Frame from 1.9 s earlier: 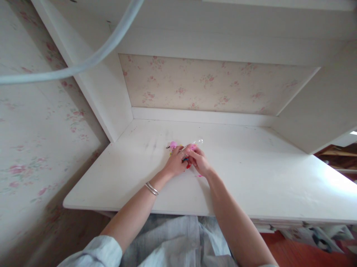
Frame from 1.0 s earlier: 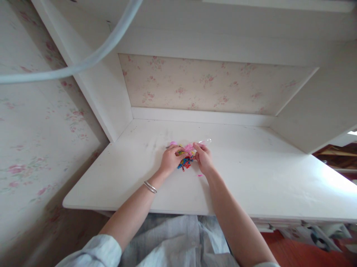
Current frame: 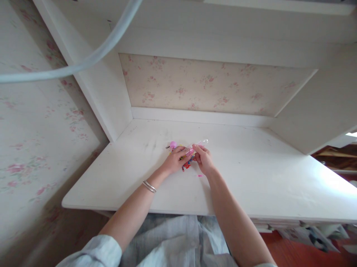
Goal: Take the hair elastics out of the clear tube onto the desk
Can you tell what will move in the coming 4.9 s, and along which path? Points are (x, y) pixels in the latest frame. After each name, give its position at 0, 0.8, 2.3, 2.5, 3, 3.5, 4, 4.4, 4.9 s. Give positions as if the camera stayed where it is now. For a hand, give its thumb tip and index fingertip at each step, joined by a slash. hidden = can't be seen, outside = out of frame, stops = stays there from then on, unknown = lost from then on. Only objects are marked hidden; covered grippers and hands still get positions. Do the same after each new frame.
clear plastic tube: (199, 146) (203, 143) (215, 141) (215, 144) (216, 149) (211, 149) stops
pink tube cap: (173, 145) (173, 145) (173, 145) (173, 145) (173, 145) (172, 140) (171, 136) (172, 136) (174, 138)
pile of colorful hair elastics: (188, 159) (184, 158) (182, 153) (184, 154) (184, 150) (190, 156) stops
left hand: (190, 157)/(193, 154) (178, 153)/(183, 151) (199, 174)/(199, 171) (202, 177)/(198, 176) (195, 162)/(197, 162) unknown
right hand: (193, 146)/(195, 152) (193, 147)/(198, 142) (212, 141)/(213, 137) (214, 143)/(215, 137) (217, 145)/(223, 141) (216, 149)/(215, 141) (208, 150)/(210, 146) (207, 150)/(212, 157) (206, 151)/(207, 155)

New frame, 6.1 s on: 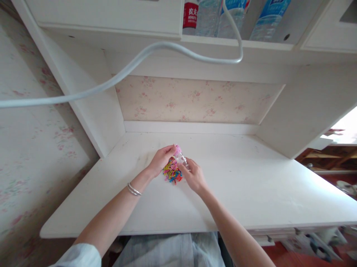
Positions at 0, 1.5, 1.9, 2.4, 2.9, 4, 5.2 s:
clear plastic tube: (182, 161) (181, 168) (181, 174) (180, 170) (177, 175) (145, 136) (150, 136)
pink tube cap: (177, 150) (175, 157) (175, 156) (175, 156) (176, 157) (145, 129) (151, 130)
pile of colorful hair elastics: (172, 172) (172, 172) (172, 172) hidden hidden (162, 157) (164, 144)
left hand: (177, 148)/(180, 151) (181, 156)/(179, 147) (182, 158)/(181, 148) (186, 158)/(180, 151) (183, 161)/(184, 157) (148, 135)/(147, 129) (154, 134)/(146, 133)
right hand: (180, 164)/(180, 165) (180, 168)/(180, 173) (182, 170)/(177, 178) (174, 172)/(175, 165) (170, 178)/(171, 184) (162, 161)/(162, 155) (166, 153)/(162, 145)

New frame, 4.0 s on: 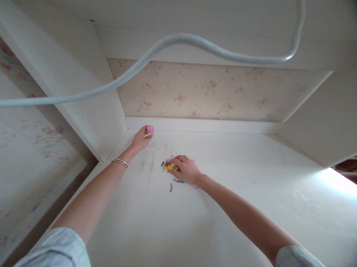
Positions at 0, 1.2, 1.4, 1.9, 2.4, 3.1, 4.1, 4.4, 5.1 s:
clear plastic tube: (150, 138) (156, 137) (158, 136) (151, 134) (151, 134) stops
pink tube cap: (150, 129) (156, 129) (158, 129) (151, 126) (151, 126) (150, 128) stops
pile of colorful hair elastics: (172, 166) (174, 150) (176, 148) (177, 148) (171, 145) (177, 148) stops
left hand: (153, 136)/(151, 128) (160, 134)/(150, 132) (162, 135)/(156, 134) (155, 140)/(153, 133) unknown
right hand: (170, 170)/(170, 162) (176, 160)/(171, 150) (180, 180)/(175, 165) (177, 175)/(171, 167) (172, 152)/(171, 144) (163, 197)/(156, 184) outside (154, 264)/(154, 262) (193, 172)/(188, 172)

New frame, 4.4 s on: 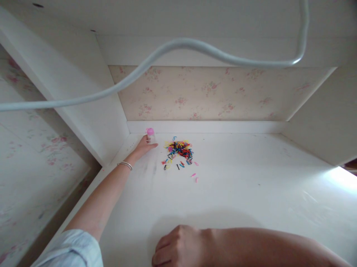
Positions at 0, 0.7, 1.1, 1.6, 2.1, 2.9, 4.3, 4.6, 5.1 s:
left hand: (158, 144)/(152, 137) (166, 171)/(165, 162) (172, 157)/(174, 159) (189, 153)/(186, 142) (179, 139)/(181, 136) (179, 164)/(178, 153) (172, 170)/(171, 166) (174, 162)/(172, 161) (165, 155)/(168, 152)
right hand: outside (196, 176)/(192, 175) (170, 214)/(172, 213) (198, 185)/(196, 182) (190, 160)/(188, 151) (190, 179)/(188, 171) unknown

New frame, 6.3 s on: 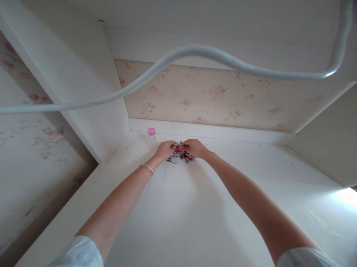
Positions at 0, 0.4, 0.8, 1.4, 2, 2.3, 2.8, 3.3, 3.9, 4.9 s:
pile of colorful hair elastics: (181, 152) (181, 152) (176, 153) (176, 153) (178, 151) (177, 152) (177, 152) (172, 152) (177, 152) (177, 152)
left hand: (175, 147)/(178, 144) (170, 148)/(174, 144) (169, 150)/(173, 147) (168, 150)/(167, 146) (167, 153)/(166, 151) (163, 153)/(163, 150) (170, 152)/(171, 148) (173, 175)/(173, 174) (175, 183)/(178, 182) (192, 199)/(195, 198)
right hand: (185, 149)/(181, 147) (190, 142)/(188, 139) (180, 143)/(178, 145) (191, 143)/(188, 142) (172, 163)/(171, 167) (185, 159)/(184, 164) (189, 158)/(184, 156) (173, 153)/(172, 147) (195, 157)/(191, 156) (196, 198)/(193, 202)

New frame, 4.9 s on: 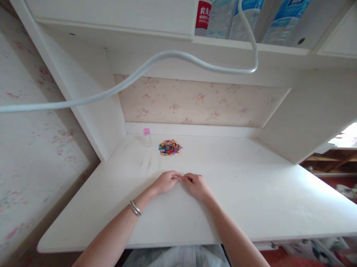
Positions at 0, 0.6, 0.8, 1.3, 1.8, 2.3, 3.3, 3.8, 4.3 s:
pile of colorful hair elastics: (170, 147) (170, 147) (167, 148) (163, 148) (174, 165) (178, 170) (179, 170) (179, 170) (176, 171)
left hand: (180, 178)/(183, 178) (178, 174)/(179, 176) (179, 175)/(180, 178) (179, 177)/(181, 179) (171, 165)/(172, 167) (168, 151)/(163, 146) (174, 148)/(173, 152) (165, 148)/(165, 146) unknown
right hand: (183, 177)/(182, 182) (176, 145)/(177, 143) (163, 141)/(168, 137) (159, 152)/(162, 149) (173, 172)/(171, 163) (190, 164)/(187, 158) (176, 151)/(176, 156) (190, 154)/(186, 155) (185, 158)/(180, 161)

